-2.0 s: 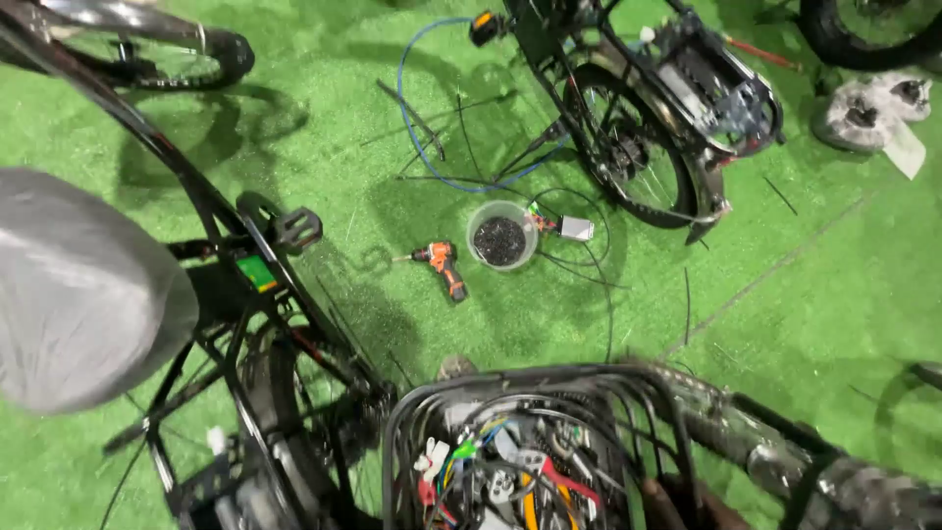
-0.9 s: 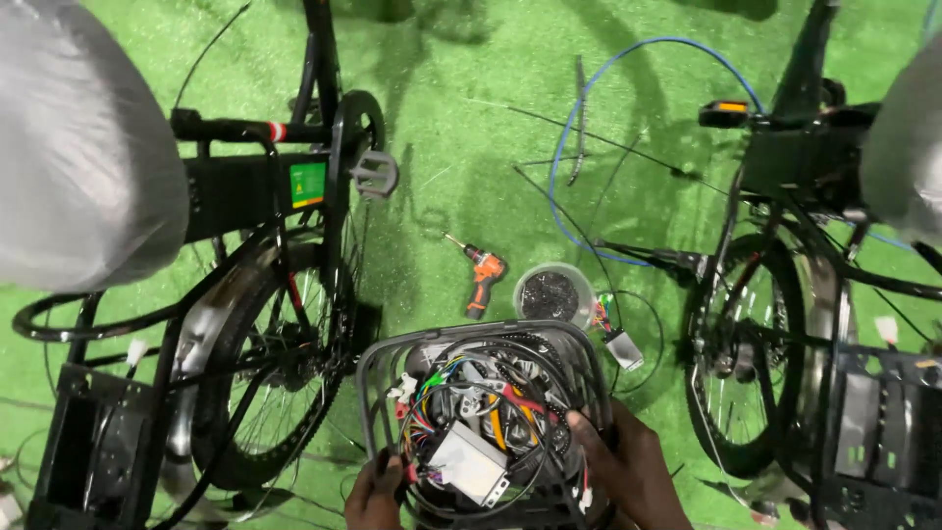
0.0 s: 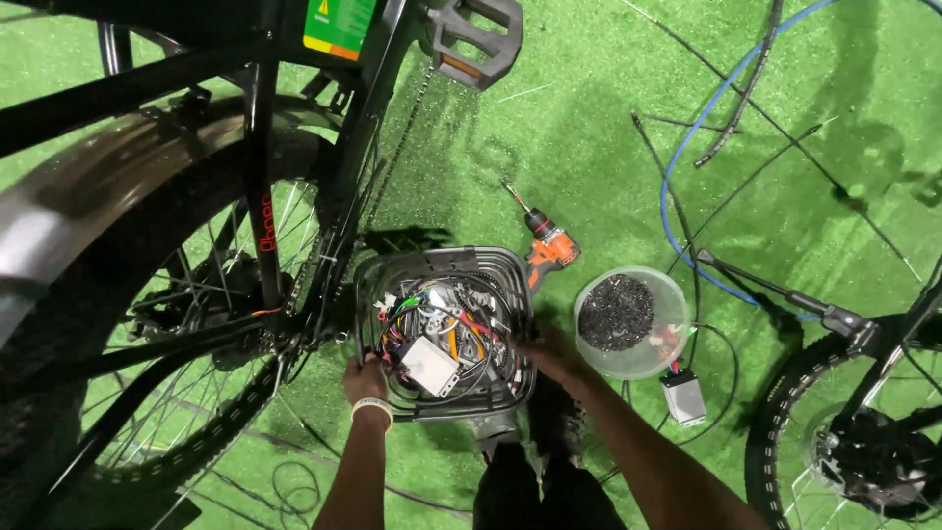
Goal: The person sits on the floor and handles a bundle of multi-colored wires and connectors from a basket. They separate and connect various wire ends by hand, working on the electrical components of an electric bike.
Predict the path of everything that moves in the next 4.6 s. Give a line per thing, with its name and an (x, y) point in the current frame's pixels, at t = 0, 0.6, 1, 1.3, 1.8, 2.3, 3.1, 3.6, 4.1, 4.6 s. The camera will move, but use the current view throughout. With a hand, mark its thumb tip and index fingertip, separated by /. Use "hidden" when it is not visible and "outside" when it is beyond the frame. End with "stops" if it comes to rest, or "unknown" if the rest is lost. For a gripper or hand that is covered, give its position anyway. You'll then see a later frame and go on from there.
black wire basket of bike parts: (445, 334) (466, 291) (463, 245) (454, 251) (448, 252) (466, 245) (448, 244) stops
orange cordless drill: (549, 250) (549, 250) (549, 250) (549, 250) (549, 250) (549, 250) (478, 372) (528, 414) (644, 395) (660, 199)
clear plastic tub of screws: (630, 321) (630, 321) (630, 321) (630, 321) (630, 321) (630, 321) (568, 369) (622, 379) (655, 357) (652, 190)
left hand: (374, 355)/(374, 355) (389, 317)/(394, 319) (394, 252)/(397, 262) (385, 266)/(396, 280) (378, 279)/(367, 270) (407, 277)/(381, 268) (493, 370)/(456, 351) (523, 425)/(518, 399) (638, 414)/(640, 401) (636, 214)/(643, 175)
right hand: (499, 343)/(512, 339) (547, 292)/(543, 285) (528, 265)/(534, 242) (525, 276)/(532, 252) (518, 272)/(531, 243) (483, 360)/(497, 350) (578, 388)/(630, 379) (654, 426)/(646, 420) (691, 402)/(698, 387) (680, 235)/(692, 225)

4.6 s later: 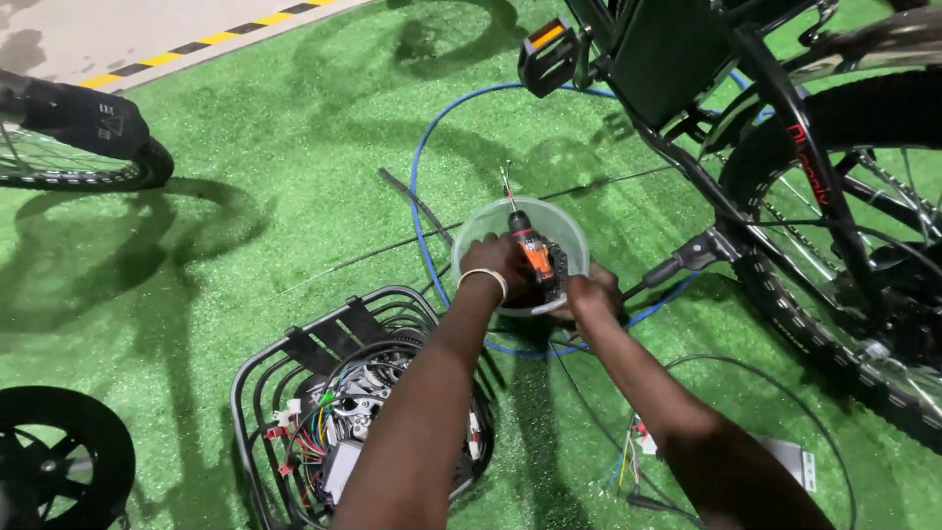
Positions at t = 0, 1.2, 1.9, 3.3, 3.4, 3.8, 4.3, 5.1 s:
orange cordless drill: (533, 258) (507, 265) stops
silver controller box with colored wires: (780, 462) (699, 458) (517, 508) outside stops
black cable with colored wire ends: (736, 361) (736, 361) (724, 359) (747, 499) (746, 502) (741, 501) stops
left hand: (520, 284)/(504, 247) (534, 516)/(482, 456) outside/(521, 529) outside outside outside outside outside
right hand: (571, 279)/(580, 265) (676, 488)/(696, 442) (621, 459)/(606, 436) outside outside outside outside outside

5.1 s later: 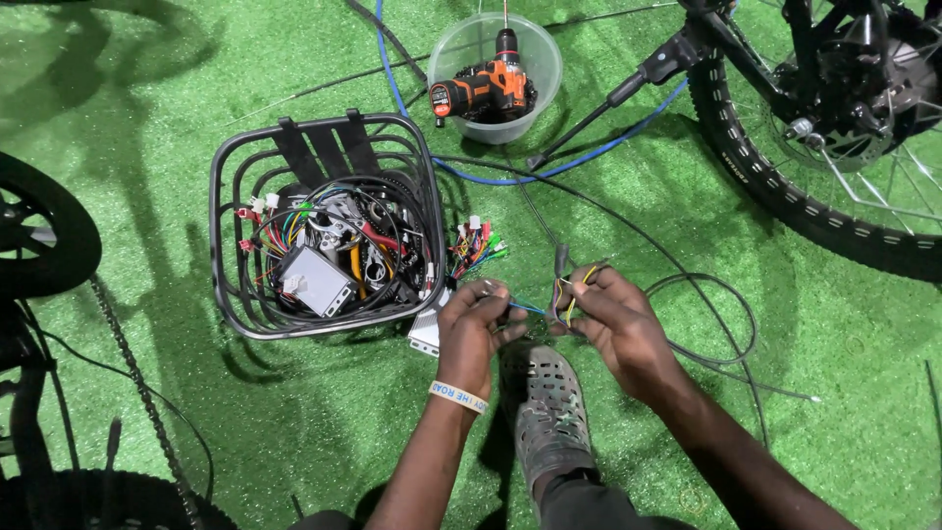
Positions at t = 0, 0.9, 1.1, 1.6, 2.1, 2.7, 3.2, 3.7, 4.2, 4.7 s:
black cable with colored wire ends: (674, 277) (668, 226) (656, 214) (636, 217) (639, 217) (642, 209) (637, 206) (636, 208) (637, 218) (631, 200)
left hand: (502, 294)/(500, 292) (539, 274)/(539, 268) (531, 269)/(534, 261) (521, 249)/(521, 257) (524, 260)/(523, 274) (520, 260)/(522, 249) (514, 253)/(512, 248) (531, 263)/(529, 256) (551, 276)/(548, 263) (516, 253)/(517, 259)
right hand: (575, 283)/(571, 280) (548, 280)/(555, 281) (552, 285)/(550, 280) (546, 261)/(545, 257) (546, 264)/(546, 260) (536, 277)/(542, 271) (534, 268)/(544, 255) (545, 268)/(550, 265) (563, 291)/(560, 278) (527, 263)/(529, 253)

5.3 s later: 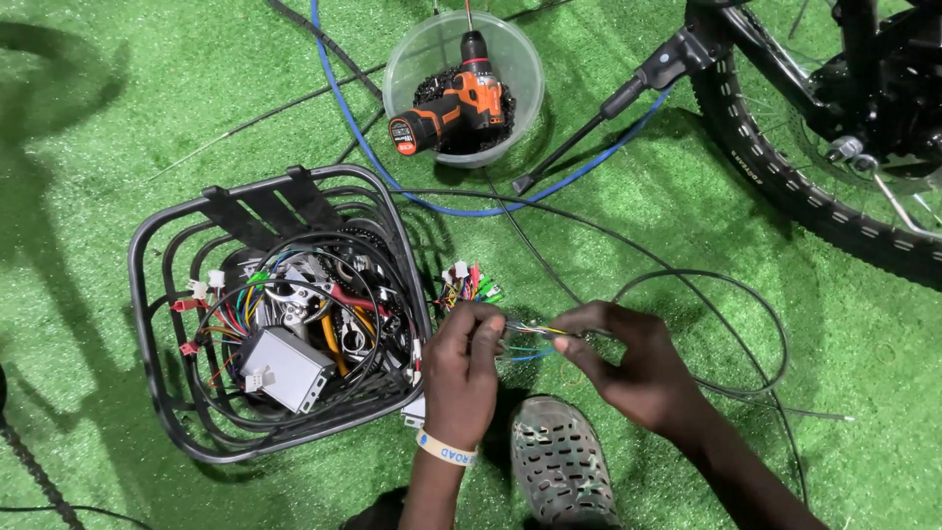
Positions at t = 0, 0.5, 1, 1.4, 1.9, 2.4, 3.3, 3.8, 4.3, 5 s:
black wire basket of bike parts: (280, 314) (280, 314) (280, 314) (280, 314) (280, 314) (305, 304) (249, 227) stops
silver controller box with colored wires: (421, 390) (421, 390) (421, 390) (421, 390) (421, 390) (421, 390) (448, 441) outside (337, 507) outside
black cable with colored wire ends: (665, 272) (672, 286) (665, 293) (632, 345) (589, 363) (623, 339) (625, 336) (621, 370) (610, 363) (604, 359)
left hand: (497, 320)/(505, 325) (471, 316)/(484, 320) (469, 328)/(471, 316) (466, 408)/(431, 373) (437, 444)/(429, 437) (386, 366)/(368, 373) (498, 372)/(445, 340) (397, 445)/(375, 409) (452, 367)/(452, 379) (435, 378)/(441, 384)
right hand: (556, 354)/(553, 337) (548, 348)/(556, 335) (531, 340)/(534, 307) (481, 420)/(453, 390) (485, 465)/(455, 457) (508, 409)/(499, 386) (479, 345)/(477, 337) (485, 392)/(474, 374) (488, 416)/(479, 398) (468, 401)/(470, 389)

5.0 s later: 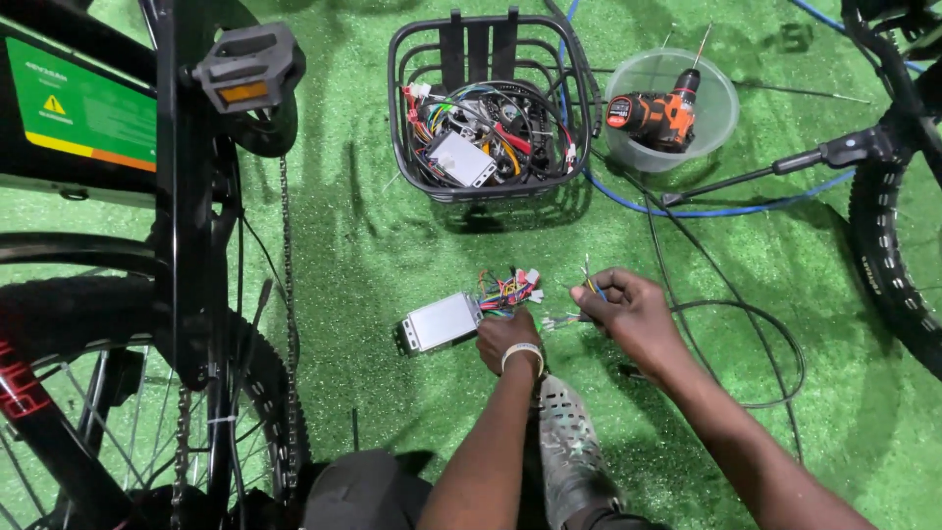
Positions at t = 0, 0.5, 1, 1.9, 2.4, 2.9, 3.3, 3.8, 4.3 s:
silver controller box with colored wires: (449, 319) (468, 310) (458, 322) (444, 348) (451, 334) (467, 341) (476, 332) (455, 340) (449, 337)
black cable with colored wire ends: (704, 303) (711, 309) (712, 308) (676, 295) (674, 300) (673, 298) (664, 287) (676, 279) (673, 285)
left hand: (519, 315)/(518, 326) (499, 303)/(500, 309) (532, 305)/(525, 302) (525, 324)/(529, 307) (556, 341)/(546, 331) (538, 333)/(535, 341) (539, 336)/(546, 345) (502, 318)/(514, 312) (536, 328)/(544, 328)
right hand: (578, 296)/(581, 292) (581, 328)/(573, 312) (583, 346)/(580, 340) (591, 349)/(588, 341) (561, 351)/(570, 312) (567, 332)/(563, 328) (578, 345)/(574, 338) (582, 327)/(601, 293) (577, 338)/(603, 309)

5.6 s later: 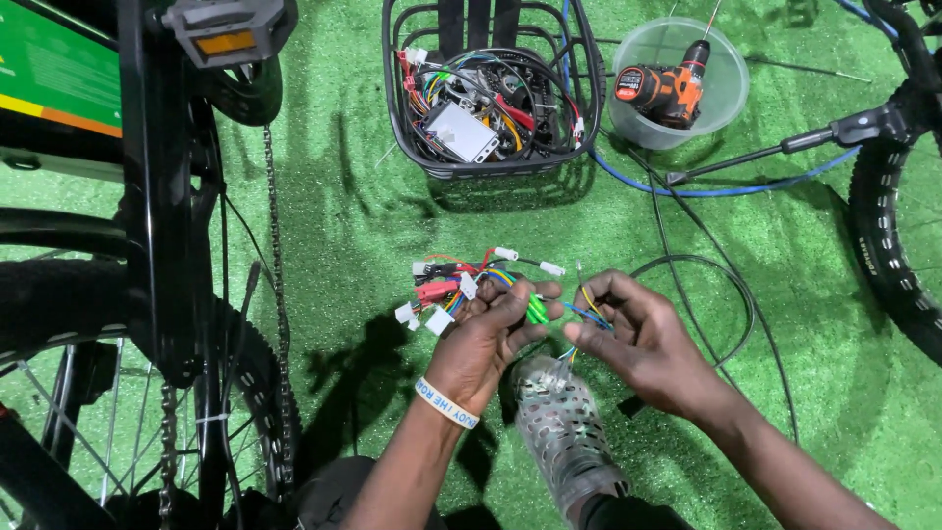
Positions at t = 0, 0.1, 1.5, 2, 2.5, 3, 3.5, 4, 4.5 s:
silver controller box with colored wires: (464, 289) (467, 287) (473, 297) (479, 303) (492, 325) (478, 296) (474, 297) (468, 294) (488, 294)
black cable with colored wire ends: (680, 258) (679, 258) (668, 254) (663, 254) (662, 249) (674, 252) (668, 252) (667, 254) (658, 251)
left hand: (519, 283)/(523, 295) (527, 284)/(528, 294) (537, 286)/(533, 300) (545, 311)/(547, 296) (556, 322)/(557, 315) (534, 302)/(526, 311) (533, 300)/(533, 299) (538, 306)/(537, 291) (554, 318)/(554, 307)
right hand: (560, 336)/(569, 311) (569, 319)/(575, 305) (586, 302)/(587, 304) (585, 333)/(585, 325) (588, 338)/(595, 340) (610, 302)/(606, 287) (591, 322)/(580, 312) (596, 322)/(595, 326) (590, 337)/(587, 338)

